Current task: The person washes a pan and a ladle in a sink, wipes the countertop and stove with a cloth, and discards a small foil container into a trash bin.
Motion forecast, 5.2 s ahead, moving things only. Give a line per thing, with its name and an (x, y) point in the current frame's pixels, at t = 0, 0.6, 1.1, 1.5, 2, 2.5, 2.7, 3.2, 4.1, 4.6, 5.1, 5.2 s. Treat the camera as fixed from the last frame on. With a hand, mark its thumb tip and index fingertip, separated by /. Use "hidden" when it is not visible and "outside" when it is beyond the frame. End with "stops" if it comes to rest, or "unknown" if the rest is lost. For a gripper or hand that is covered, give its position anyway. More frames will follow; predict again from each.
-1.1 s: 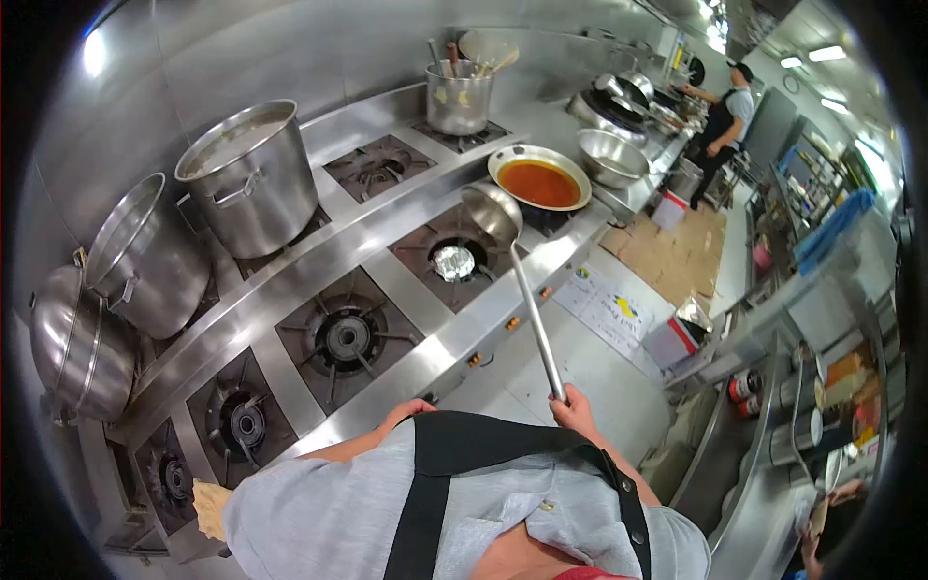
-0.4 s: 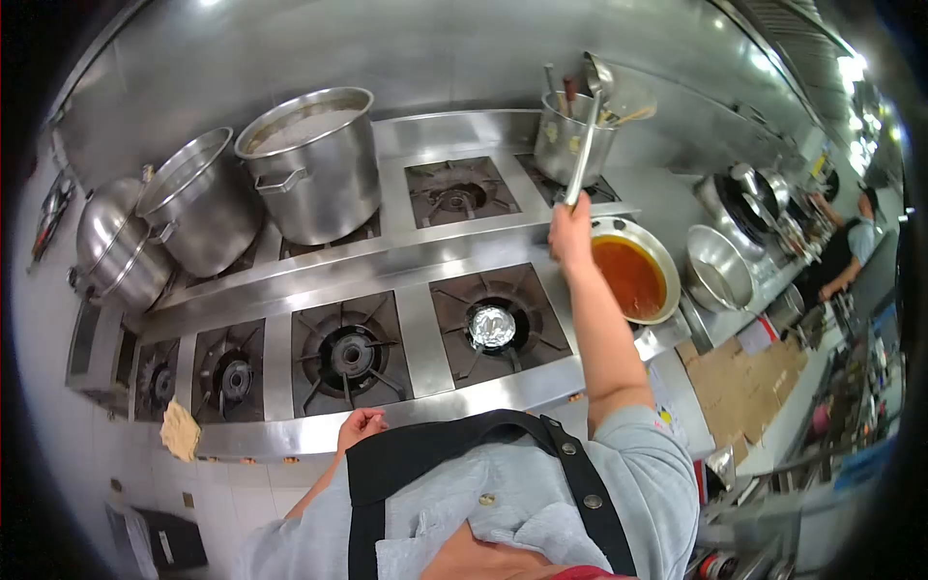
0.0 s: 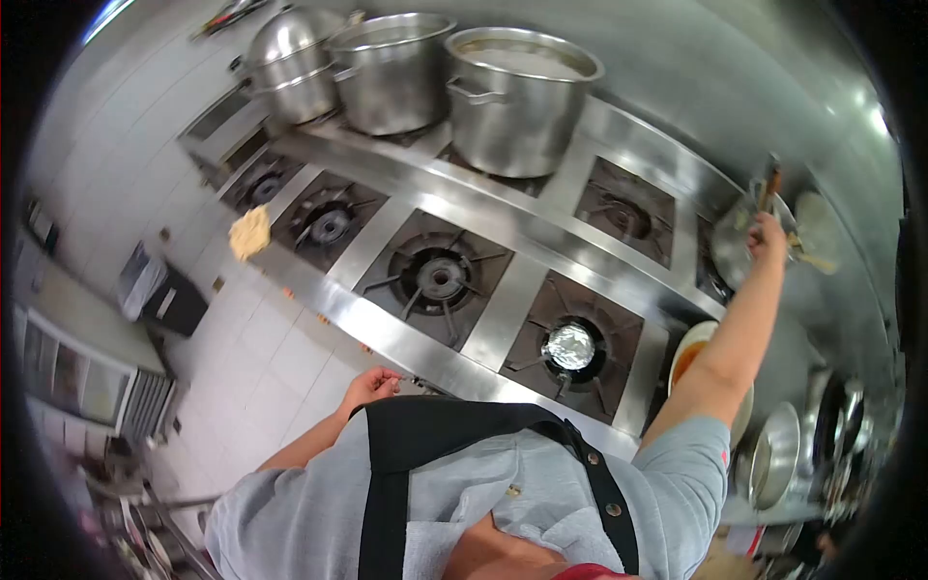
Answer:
yellow cloth: (249, 233) (249, 233) (249, 233) (246, 233) (243, 244) (226, 143) (225, 158) (275, 128) (230, 150) (196, 142) (244, 97) (240, 101)
left hand: (397, 378)/(400, 377) (363, 385)/(366, 382) (243, 388)/(247, 386) (204, 358)/(208, 355) (177, 301)/(181, 301) (158, 277)/(162, 276) (155, 258)/(158, 258) (153, 235)/(157, 235) (163, 178)/(165, 176) (177, 126)/(175, 121) (186, 133)/(188, 125) (187, 132)/(188, 124)
right hand: (758, 211)/(757, 216) (707, 179)/(709, 171) (299, 329)/(287, 318) (236, 257)/(219, 243) (223, 238)/(222, 229) (188, 147)/(199, 141) (188, 157)/(205, 148) (251, 118)/(260, 106) (206, 147)/(212, 136) (182, 135)/(183, 129) (227, 94)/(231, 88) (226, 95)/(230, 92)

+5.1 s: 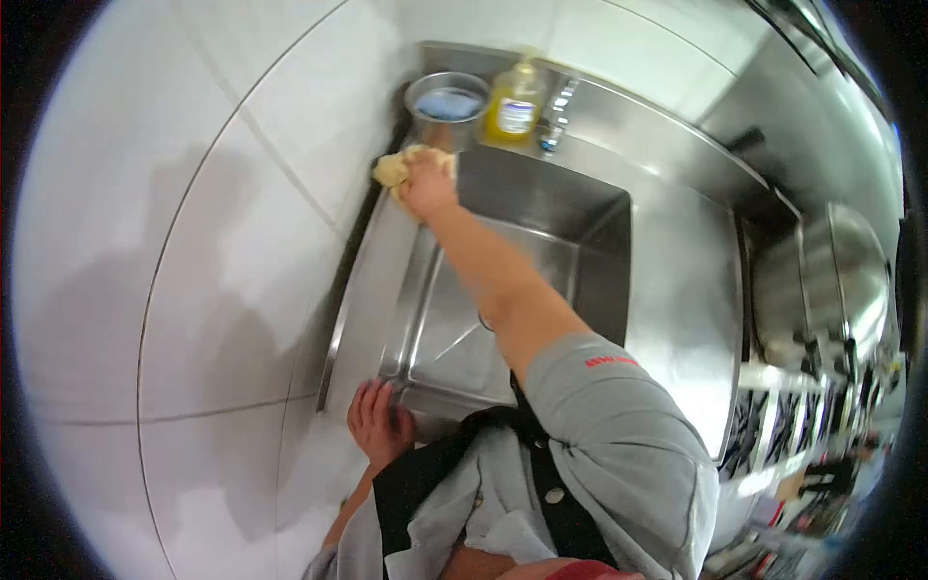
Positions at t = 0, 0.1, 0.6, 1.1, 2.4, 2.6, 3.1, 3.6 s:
yellow cloth: (407, 170) (411, 186) (666, 356) (712, 279) (647, 343) (690, 425) (518, 480) (720, 447)
left hand: (399, 410)/(386, 386) (400, 408)/(387, 382) (395, 331)/(372, 293) (396, 316)/(368, 277) (406, 310)/(372, 277) (405, 309)/(373, 278) (598, 475)/(611, 461) (693, 506)/(705, 492)
right hand: (406, 187)/(410, 162) (420, 197)/(421, 179) (636, 369)/(650, 336) (679, 289)/(702, 261) (630, 362)/(650, 324) (669, 439)/(687, 411) (493, 484)/(487, 462) (684, 448)/(696, 430)

